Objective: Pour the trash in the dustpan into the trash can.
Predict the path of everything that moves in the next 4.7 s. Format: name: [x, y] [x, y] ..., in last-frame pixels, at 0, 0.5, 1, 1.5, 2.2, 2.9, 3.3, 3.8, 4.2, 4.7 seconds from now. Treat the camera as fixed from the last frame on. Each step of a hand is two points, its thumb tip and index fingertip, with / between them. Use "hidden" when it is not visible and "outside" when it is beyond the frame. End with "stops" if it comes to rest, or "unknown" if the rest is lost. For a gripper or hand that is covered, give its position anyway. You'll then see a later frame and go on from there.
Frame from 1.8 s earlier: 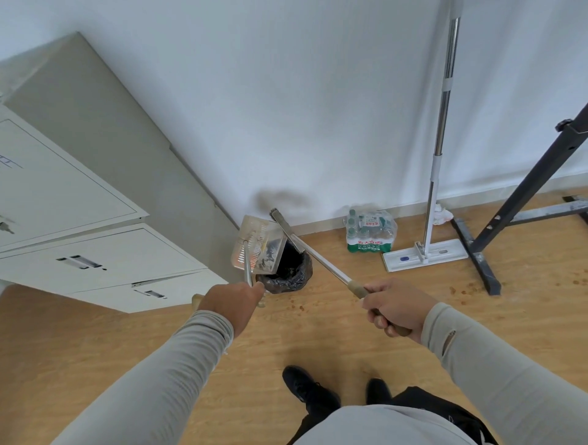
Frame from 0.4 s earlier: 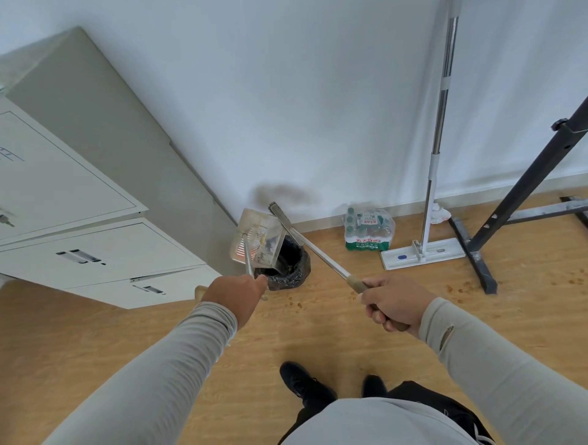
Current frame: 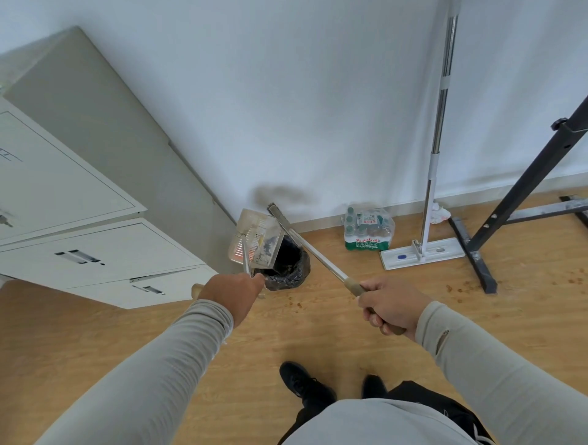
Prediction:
orange and white trash scraps: [241, 250] [240, 249] [237, 251] [240, 250] [240, 250] [242, 249] [243, 250] [260, 258] [287, 264] [287, 264]

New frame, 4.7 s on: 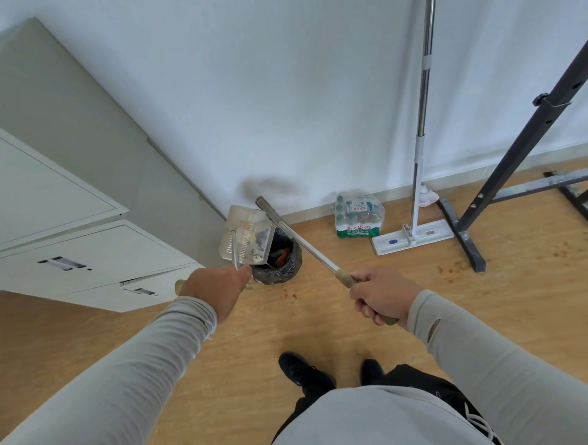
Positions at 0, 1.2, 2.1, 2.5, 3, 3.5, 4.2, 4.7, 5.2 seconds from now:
translucent long-handled dustpan: [246, 235] [246, 230] [243, 241] [245, 229] [240, 228] [236, 228] [234, 220] [243, 227] [240, 223]
broom with metal handle: [301, 242] [303, 237] [292, 244] [292, 238] [284, 237] [278, 235] [289, 236] [298, 243] [300, 244]
left hand: [231, 280]/[241, 269] [226, 273]/[233, 266] [227, 278]/[234, 270] [232, 265]/[240, 259] [238, 263]/[235, 271] [219, 264]/[223, 276] [210, 296]/[211, 301] [220, 307]/[222, 322] [224, 302]/[226, 321]
right hand: [352, 293]/[342, 290] [356, 288]/[346, 284] [341, 298]/[329, 291] [335, 291]/[325, 289] [328, 291]/[321, 289] [323, 289]/[315, 288] [343, 299]/[333, 276] [351, 304]/[339, 288] [352, 306]/[343, 285]

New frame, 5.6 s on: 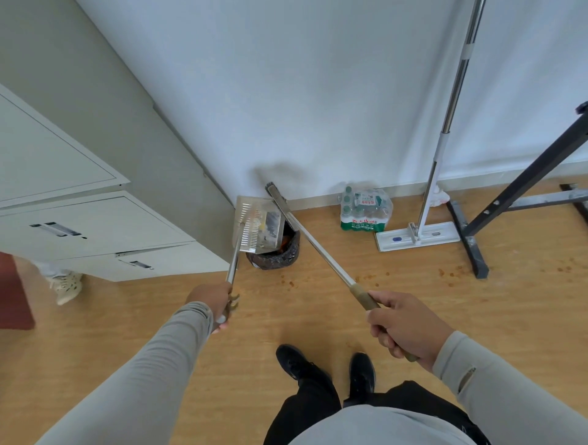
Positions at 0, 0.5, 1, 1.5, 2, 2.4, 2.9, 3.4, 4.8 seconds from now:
translucent long-handled dustpan: [256, 225] [251, 233] [225, 242] [220, 247] [228, 226] [225, 220] [221, 217] [221, 220] [213, 223]
broom with metal handle: [312, 240] [303, 244] [270, 252] [263, 257] [276, 243] [277, 255] [274, 256] [271, 259] [265, 260]
left hand: [226, 292]/[229, 310] [224, 299]/[227, 312] [200, 298]/[203, 310] [215, 297]/[222, 290] [219, 272]/[217, 286] [214, 293]/[216, 317] [208, 305]/[211, 324] [209, 310]/[213, 326] [208, 291]/[209, 305]
right hand: [368, 314]/[354, 297] [361, 315]/[350, 294] [329, 324]/[316, 302] [319, 324]/[305, 308] [334, 316]/[320, 300] [328, 330]/[316, 312] [320, 330]/[311, 314] [312, 325]/[303, 315] [309, 325]/[300, 313]

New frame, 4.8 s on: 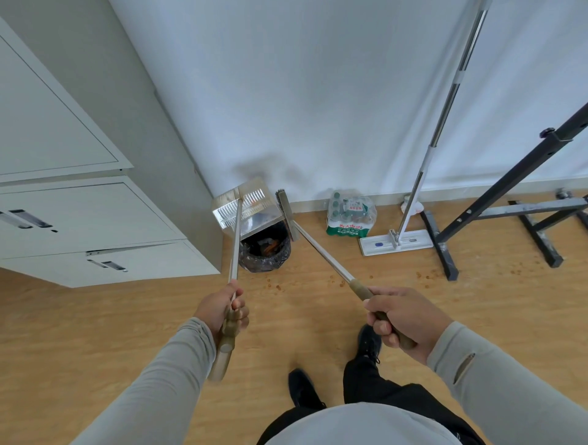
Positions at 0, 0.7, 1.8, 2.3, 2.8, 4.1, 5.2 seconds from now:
translucent long-handled dustpan: [246, 210] [253, 218] [278, 219] [341, 246] [410, 301] [375, 252] [371, 234]
broom with metal handle: [315, 244] [321, 243] [343, 259] [405, 272] [466, 309] [424, 245] [424, 233]
left hand: [238, 281]/[242, 294] [238, 273]/[245, 284] [257, 255]/[264, 268] [329, 257]/[332, 265] [392, 291]/[401, 296] [366, 258]/[371, 242] [376, 262]/[380, 240]
right hand: [365, 305]/[354, 295] [370, 307]/[357, 300] [396, 323]/[384, 313] [475, 346]/[458, 330] [547, 375]/[529, 365] [473, 277]/[462, 275] [476, 260]/[464, 256]

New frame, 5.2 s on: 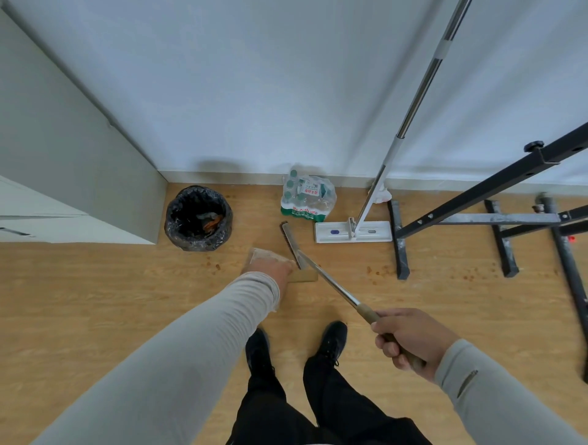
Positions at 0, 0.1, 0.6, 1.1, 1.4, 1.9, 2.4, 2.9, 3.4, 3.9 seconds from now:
translucent long-handled dustpan: [274, 260] [275, 259] [290, 272] [269, 271] [268, 266] [268, 292] [248, 260] [233, 215] [229, 207] [226, 213]
broom with metal handle: [326, 277] [327, 276] [329, 274] [323, 274] [323, 273] [307, 267] [273, 235] [251, 172] [243, 158] [236, 169]
left hand: [268, 300]/[287, 265] [266, 299]/[295, 265] [282, 290]/[284, 251] [307, 270]/[292, 282] [292, 276]/[286, 275] [260, 259]/[250, 268] [239, 247]/[230, 259] [247, 208]/[243, 215] [262, 200]/[254, 195] [261, 204]/[263, 205]
right hand: [375, 329]/[363, 320] [375, 329]/[364, 320] [377, 329]/[366, 319] [375, 326]/[363, 318] [374, 325]/[363, 319] [334, 289]/[320, 291] [277, 202]/[289, 220] [259, 142]/[267, 155] [233, 157]/[250, 165] [223, 173]/[239, 180]

